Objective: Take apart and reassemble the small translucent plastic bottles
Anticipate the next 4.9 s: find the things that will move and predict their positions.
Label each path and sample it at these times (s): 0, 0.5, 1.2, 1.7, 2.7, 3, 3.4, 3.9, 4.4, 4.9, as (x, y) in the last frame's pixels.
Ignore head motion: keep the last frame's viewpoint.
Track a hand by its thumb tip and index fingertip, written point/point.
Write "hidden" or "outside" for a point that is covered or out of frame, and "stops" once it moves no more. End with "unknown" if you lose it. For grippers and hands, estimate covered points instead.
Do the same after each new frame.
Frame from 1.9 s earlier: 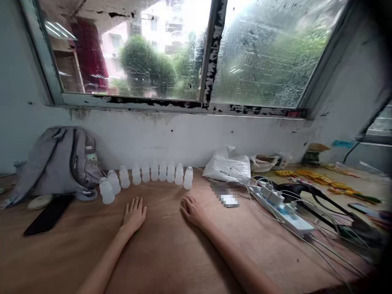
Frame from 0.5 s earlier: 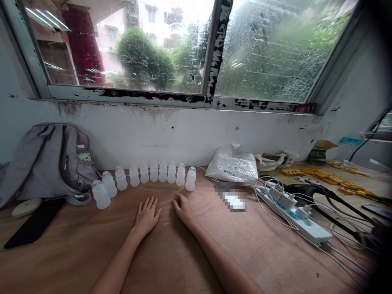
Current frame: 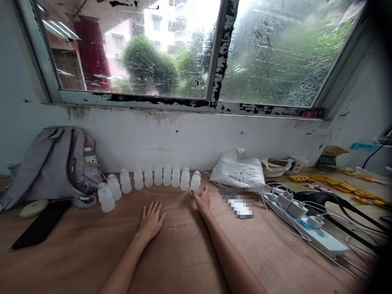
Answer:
translucent plastic bottle: (195, 185) (194, 187) (154, 210) (156, 230) (149, 228) (149, 228) (151, 226) (155, 228) (162, 225) (162, 202)
clear bottle cap: (197, 174) (196, 175) (145, 193) (167, 202) (163, 201) (163, 200) (164, 200) (200, 191) (205, 196) (205, 196)
white screw ring: hidden hidden (148, 198) (164, 210) (161, 208) (162, 208) (164, 207) (164, 209) (164, 205) (164, 194)
clear silicone nipple: hidden hidden hidden hidden hidden hidden hidden (167, 201) (164, 198) (165, 188)
right hand: (194, 191)/(205, 185) (191, 193)/(198, 190) (156, 219)/(157, 212) (164, 202)/(163, 202) (163, 199)/(161, 199) (165, 198)/(162, 198) (168, 197)/(164, 197) (195, 189)/(199, 185) (202, 196)/(207, 189) (186, 183)/(187, 180)

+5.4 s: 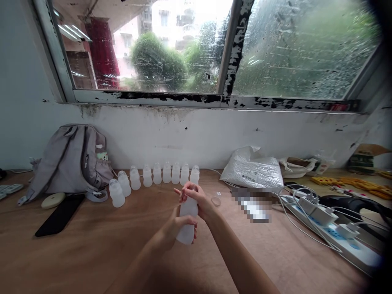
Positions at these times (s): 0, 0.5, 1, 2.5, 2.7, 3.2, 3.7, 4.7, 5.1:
translucent plastic bottle: (187, 224) (180, 221) (178, 223) (202, 181) (207, 184) (210, 183) stops
white screw ring: (191, 196) (187, 198) (188, 200) (182, 210) (183, 210) (183, 211) (184, 211) (175, 210) (172, 210)
clear silicone nipple: (181, 188) (189, 191) (191, 192) (183, 208) (183, 209) (184, 210) (184, 210) hidden hidden
left hand: (194, 219)/(196, 212) (189, 217)/(192, 212) (188, 221)/(191, 216) (185, 219)/(180, 202) (185, 222)/(183, 205) (184, 221)/(184, 205) (183, 221)/(184, 205) (172, 213)/(175, 205) (173, 210)/(175, 205)
right hand: (185, 190)/(183, 191) (195, 181)/(193, 188) (193, 186)/(193, 191) (200, 181)/(208, 173) (206, 182)/(211, 175) (210, 184)/(213, 177) (209, 187)/(212, 179) (173, 205)/(175, 209) (174, 205)/(175, 208)

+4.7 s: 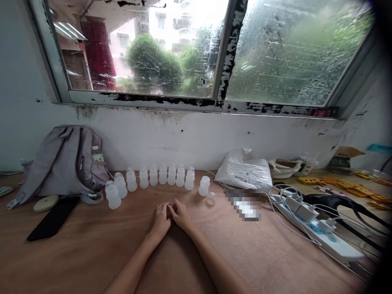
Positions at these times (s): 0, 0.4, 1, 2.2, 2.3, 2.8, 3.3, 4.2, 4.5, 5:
clear bottle cap: (211, 198) (211, 198) (211, 198) (211, 198) (211, 198) (211, 198) (211, 198) (203, 206) (203, 207) (209, 205)
white screw ring: (171, 211) (168, 211) (165, 211) (164, 207) (163, 207) (155, 205) (140, 206) stops
clear silicone nipple: hidden hidden (167, 210) (173, 203) (172, 202) (171, 205) stops
left hand: (169, 213)/(171, 206) (169, 211)/(171, 206) (167, 210)/(166, 209) (168, 210)/(165, 204) (167, 209)/(163, 202) (158, 206)/(155, 199) (143, 207)/(140, 200) (141, 208)/(138, 201) (141, 204)/(138, 199) (141, 204)/(138, 199)
right hand: (169, 206)/(171, 210) (170, 206)/(171, 209) (169, 208)/(169, 210) (174, 201)/(175, 200) (174, 203)/(174, 201) (173, 205)/(172, 201) (198, 202)/(196, 198) (203, 207)/(204, 198) (204, 201)/(205, 191) (190, 175)/(190, 168)

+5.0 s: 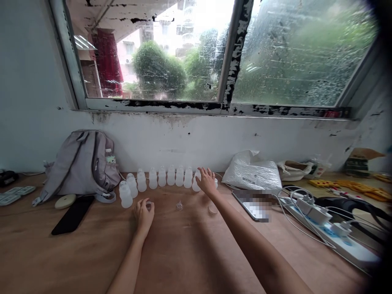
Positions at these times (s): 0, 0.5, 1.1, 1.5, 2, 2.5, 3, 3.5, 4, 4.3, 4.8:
translucent plastic bottle: (196, 183) (179, 200) (177, 211) (169, 206) (168, 204) (168, 205) (176, 208) (178, 214) (176, 215) (177, 215) (174, 211)
clear bottle cap: (198, 171) (193, 186) (192, 194) (204, 184) (205, 204) (208, 206) (209, 205) stops
white screw ring: hidden (188, 191) (187, 200) (176, 194) (174, 193) (175, 192) (180, 193) (183, 200) stops
left hand: (151, 203)/(149, 199) (168, 209)/(167, 198) (176, 208)/(179, 213) (163, 202)/(172, 210) (163, 202)/(172, 207) (164, 202)/(173, 208) (180, 212)/(178, 207) (185, 218)/(178, 213) (172, 210)/(184, 220) (173, 211)/(184, 221) (177, 217)/(172, 205)
right hand: (198, 177)/(198, 169) (189, 183)/(192, 182) (190, 188)/(194, 197) (205, 177)/(202, 181) (202, 202)/(201, 198) (206, 204)/(206, 201) (188, 192)/(186, 186) (178, 193)/(178, 197) (182, 194)/(177, 194) (182, 195)/(181, 198) (183, 194)/(186, 199)

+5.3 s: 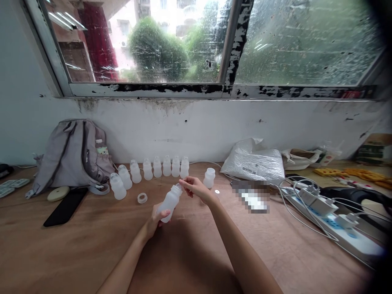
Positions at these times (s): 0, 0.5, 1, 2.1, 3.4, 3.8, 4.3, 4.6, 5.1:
translucent plastic bottle: (168, 207) (164, 202) (161, 193) (197, 174) stops
white screw ring: (176, 191) (182, 184) (178, 213) (176, 212) (172, 212) (172, 214) (173, 214) (174, 213) (167, 203)
clear silicone nipple: (180, 185) (185, 179) (179, 206) (177, 210) (174, 208) (175, 209) (176, 210) (178, 205) (182, 198)
left hand: (170, 210)/(175, 210) (164, 205)/(172, 203) (160, 197)/(160, 192) (177, 217)/(179, 207) (174, 216)/(177, 207) (176, 218)/(178, 209) (177, 219)/(178, 208) (178, 217)/(178, 204) (169, 207)/(167, 199)
right hand: (181, 181)/(182, 186) (187, 178)/(184, 179) (177, 207)/(176, 205) (198, 166)/(199, 167) (175, 209)/(177, 208) (176, 210)/(178, 212) (176, 208)/(179, 212) (179, 204)/(183, 210) (183, 201)/(185, 199)

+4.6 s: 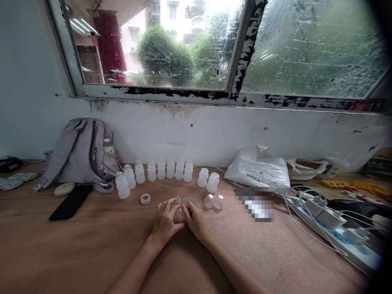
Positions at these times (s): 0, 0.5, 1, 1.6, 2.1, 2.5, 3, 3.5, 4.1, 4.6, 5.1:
translucent plastic bottle: (188, 171) (188, 171) (188, 171) (188, 171) (188, 171) (188, 171) (188, 171) (187, 173) (179, 209) (182, 219) (185, 218)
white screw ring: (178, 215) (171, 205) (153, 198) stops
clear silicone nipple: (182, 208) (186, 201) (188, 200) (183, 201) stops
left hand: (181, 220)/(182, 207) (172, 209)/(170, 200) (154, 201)/(152, 194) (154, 202)/(155, 197) (153, 201)/(153, 200) (153, 201)/(153, 200) (156, 201)/(156, 196) (156, 202)/(158, 197) (173, 214)/(168, 196) (183, 230)/(181, 211) (185, 229)/(184, 210)
right hand: (183, 206)/(186, 213) (187, 203)/(188, 202) (188, 202)/(188, 196) (185, 203)/(184, 199) (186, 203)/(184, 200) (187, 203)/(185, 201) (189, 193)/(188, 186) (189, 169)/(191, 160) (191, 209)/(197, 205) (193, 209)/(195, 220) (196, 206)/(200, 219)

